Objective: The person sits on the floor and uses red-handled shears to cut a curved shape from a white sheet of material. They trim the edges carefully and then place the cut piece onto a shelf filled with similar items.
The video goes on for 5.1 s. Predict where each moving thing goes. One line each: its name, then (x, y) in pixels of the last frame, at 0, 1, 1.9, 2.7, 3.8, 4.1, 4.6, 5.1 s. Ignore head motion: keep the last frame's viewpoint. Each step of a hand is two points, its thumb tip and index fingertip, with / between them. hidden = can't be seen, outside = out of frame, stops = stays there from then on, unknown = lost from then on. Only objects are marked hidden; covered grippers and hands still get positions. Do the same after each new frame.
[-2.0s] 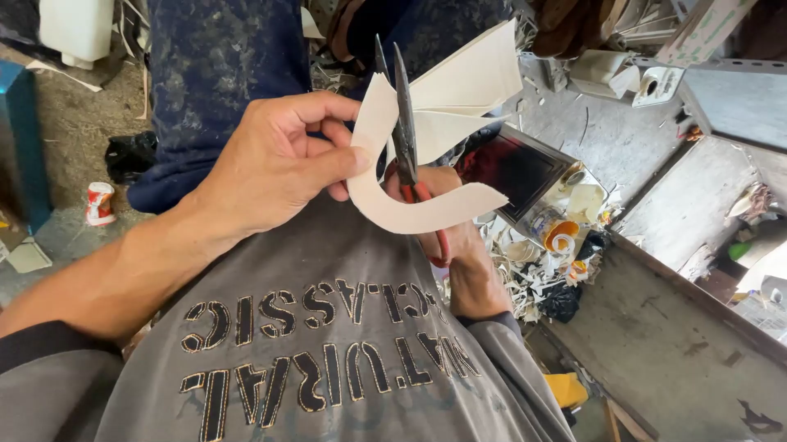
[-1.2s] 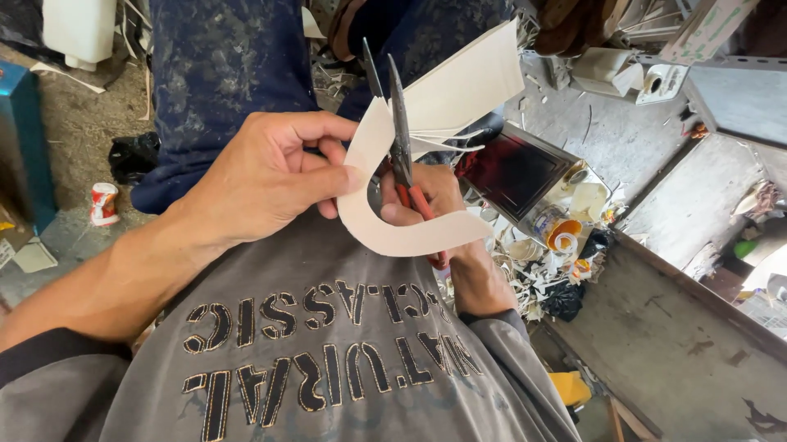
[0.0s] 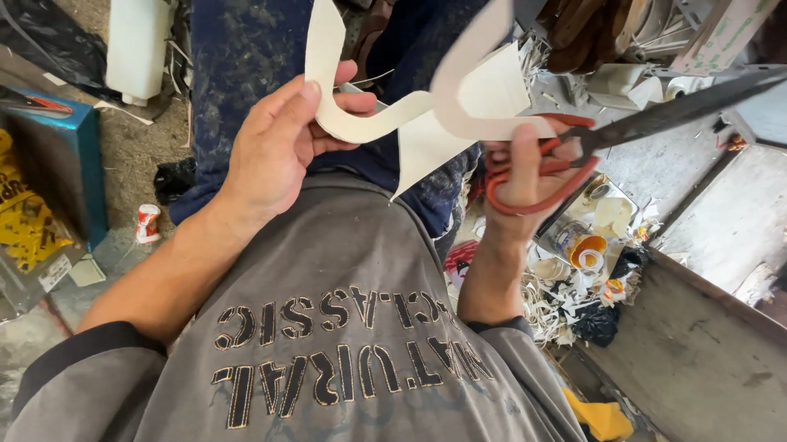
red-handled shears: (578, 142) (620, 172) (608, 177) (526, 175) (505, 163) (545, 122) (444, 188) (537, 198)
pink U-shaped template: (453, 113) (555, 117) (547, 125) (435, 186) (435, 186) (431, 172) (425, 148) (507, 179)
white U-shaped cut piece: (342, 123) outside hidden hidden hidden hidden hidden hidden
white sheet of material: (449, 135) (449, 135) (449, 135) (362, 3) (396, 28) (436, 108) outside (292, 12)
left hand: (312, 89)/(352, 74) outside unknown
right hand: (524, 127)/(518, 133) (583, 152)/(581, 150) (576, 158)/(573, 156) (498, 166)/(518, 162) (459, 177)/(473, 158) (481, 142)/(483, 131) (445, 188)/(459, 186) (524, 188)/(527, 186)

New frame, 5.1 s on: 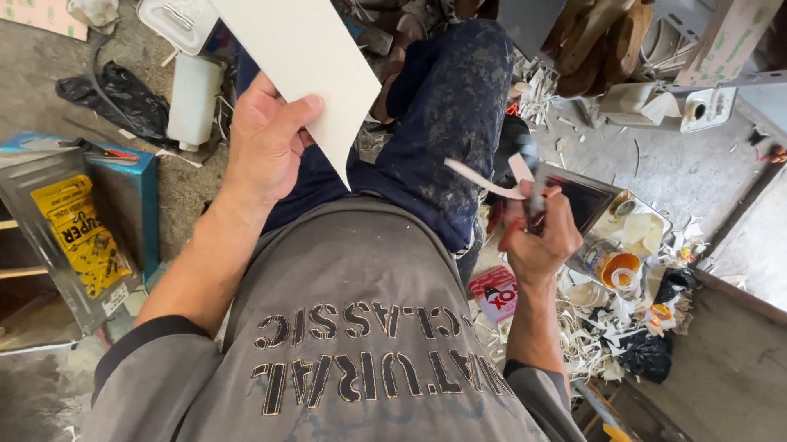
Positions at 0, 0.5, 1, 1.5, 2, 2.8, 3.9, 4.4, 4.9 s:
red-handled shears: (535, 206) (510, 135) (460, 155) (473, 168) (514, 153) (472, 155) (450, 147) (453, 145) (467, 140)
pink U-shaped template: (504, 190) (434, 138) (416, 156) (417, 168) (409, 148) (402, 148) (392, 120) stops
white sheet of material: (307, 61) (387, 100) (378, 123) (382, 128) (361, 107) (352, 109) (330, 91) (330, 90) (338, 98)
left hand: (315, 100)/(309, 66) (387, 163)/(391, 138) (407, 208)/(401, 156) (416, 226)/(406, 175) (404, 201)/(393, 160) (370, 128)/(370, 120) (357, 114)/(358, 102) (357, 115)/(361, 106) (379, 131)/(366, 110)
right hand: (522, 198)/(525, 196) (436, 158)/(466, 139) (419, 166)/(438, 150) (426, 179)/(443, 168) (461, 164)/(475, 146) (418, 182)/(439, 158) (400, 174)/(410, 162) (397, 176)/(410, 151) (404, 178)/(419, 151)

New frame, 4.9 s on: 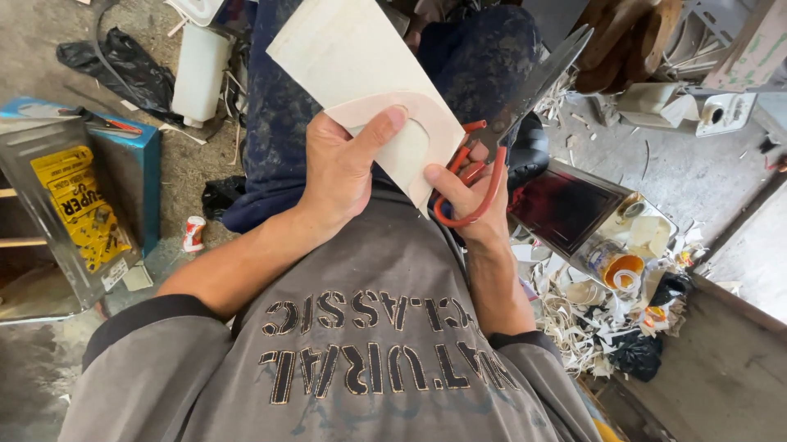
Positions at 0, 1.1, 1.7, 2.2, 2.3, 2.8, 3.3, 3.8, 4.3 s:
red-handled shears: (496, 133) (438, 169) (424, 168) (428, 169) (429, 169) (433, 176) (439, 183) (447, 183) (451, 181)
pink U-shaped template: (424, 110) (367, 14) (379, 14) (383, 19) (383, 19) (379, 32) (393, 54) (403, 64) (412, 84)
white sheet of material: (363, 80) (267, 37) (281, 46) (293, 50) (293, 50) (302, 52) (322, 56) (331, 62) (346, 70)
left hand: (406, 118)/(394, 95) (361, 38)/(336, 14) (390, 55)/(369, 40) (406, 64)/(388, 55) (407, 67)/(387, 56) (416, 88)/(398, 82) (425, 105)/(415, 86) (435, 119)/(428, 106) (438, 128)/(436, 120)
right hand: (426, 169)/(443, 141) (415, 206)/(407, 188) (396, 208)/(391, 184) (403, 210)/(397, 193) (404, 211)/(406, 205) (407, 208)/(415, 213) (409, 209)/(421, 223) (414, 207)/(419, 213) (417, 204)/(417, 213)

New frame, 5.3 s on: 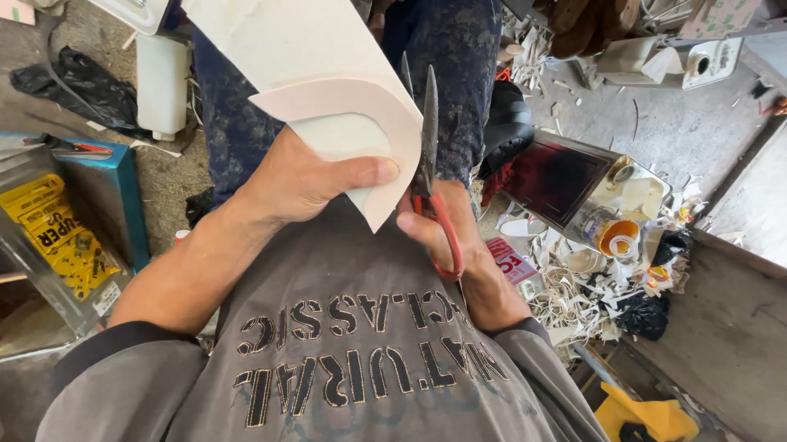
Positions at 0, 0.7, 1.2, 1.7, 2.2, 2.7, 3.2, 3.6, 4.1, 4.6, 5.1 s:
red-handled shears: (425, 182) (421, 190) (421, 195) (420, 202) (420, 206) (419, 212) (415, 218) (415, 221) (432, 235) (427, 239) (422, 227)
pink U-shaped template: (381, 104) (387, 125) (390, 142) (386, 171) (394, 190) (390, 199) (388, 211) (389, 221) (391, 236) (399, 239) (401, 242)
white sheet of material: (314, 74) (335, 81) (347, 88) (360, 105) (373, 116) (379, 135) (385, 151) (391, 164) (395, 187) (403, 187) (398, 196)
left hand: (396, 173)/(388, 120) (400, 188)/(399, 138) (395, 207)/(403, 150) (383, 226)/(397, 173) (386, 245)/(402, 191) (380, 253)/(394, 202) (373, 264)/(388, 215) (372, 269)/(390, 225) (371, 282)/(387, 246) (377, 287)/(383, 252) (381, 287)/(389, 253)
right hand: (398, 216)/(407, 222) (399, 220)/(409, 227) (400, 226)/(414, 236) (405, 234)/(413, 236) (400, 244)/(414, 246) (407, 251)/(420, 251) (403, 255)/(422, 256) (408, 259)/(421, 257) (438, 272)/(452, 278) (421, 271)/(437, 274) (421, 250)/(436, 253)

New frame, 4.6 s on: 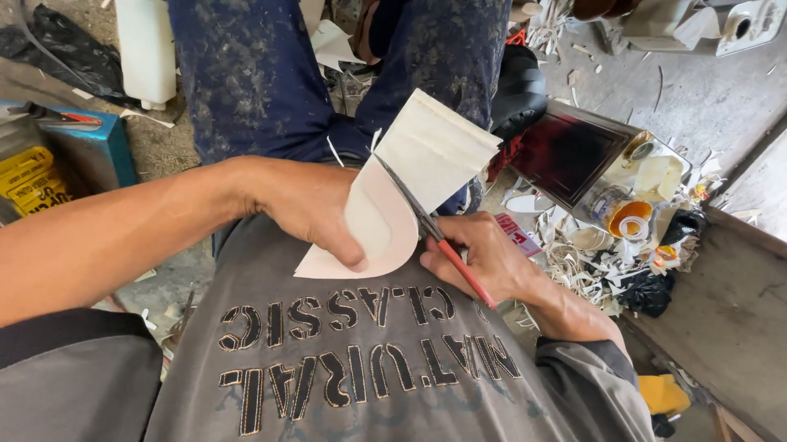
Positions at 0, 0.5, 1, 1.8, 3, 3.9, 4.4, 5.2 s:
red-handled shears: (430, 227) (426, 214) (435, 165) (460, 168) (477, 96) (604, 84) (499, 106) (509, 111)
pink U-shaped template: (401, 227) (402, 230) (422, 181) (425, 88) (362, 76) (332, 48) outside (382, 103)
white sheet of material: (406, 172) (401, 181) (411, 143) (389, 102) (324, 97) (296, 76) (358, 54) (391, 145)
white sheet offcut: hidden hidden hidden (454, 91) (413, 58) hidden hidden hidden
left hand: (376, 279)/(384, 240) (380, 279)/(390, 241) (394, 232)/(412, 202) (416, 135)/(417, 96) (364, 130)/(356, 62) (341, 92)/(327, 49) (428, 78)/(400, 33) (356, 169)/(357, 148)
right hand: (423, 262)/(440, 264) (423, 239)/(440, 242) (431, 193)/(444, 202) (443, 191)/(447, 195) (433, 117)/(429, 111) (570, 70)/(555, 72) (432, 131)/(419, 102) (449, 140)/(454, 136)

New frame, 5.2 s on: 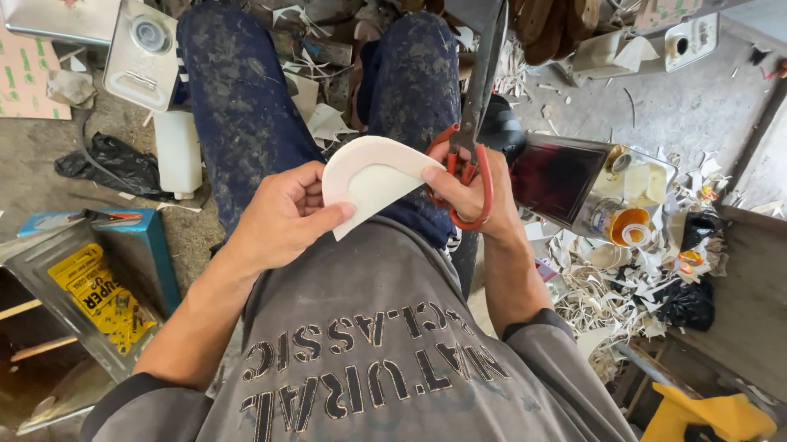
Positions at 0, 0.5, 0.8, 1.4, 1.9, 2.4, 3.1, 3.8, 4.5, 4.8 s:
red-handled shears: (466, 141) (485, 133) (499, 136) (417, 175) (544, 150) (554, 144) (550, 159) (566, 184) (548, 156) (495, 132)
pink U-shaped template: (363, 152) (371, 155) (371, 156) (307, 62) (404, 166) (374, 152) (383, 165) (405, 183) (386, 161) (326, 91)
white sheet of material: (375, 184) (385, 188) (387, 188) (348, 97) (413, 194) (396, 185) (402, 196) (412, 207) (407, 199) (359, 131)
left hand: (350, 208)/(348, 191) (352, 224)/(353, 206) (357, 226)/(356, 209) (341, 156)/(329, 130) (374, 225)/(389, 170) (367, 225)/(366, 172) (363, 233)/(353, 159) (368, 243)/(360, 195) (364, 237)/(344, 155) (345, 184)/(327, 151)
right hand: (422, 172)/(426, 168) (438, 161)/(437, 156) (443, 157)/(447, 144) (406, 195)/(393, 183) (482, 155)/(481, 147) (513, 163)/(494, 136) (469, 169)/(479, 157) (490, 182)/(499, 170) (472, 167)/(485, 153) (456, 154)/(440, 137)

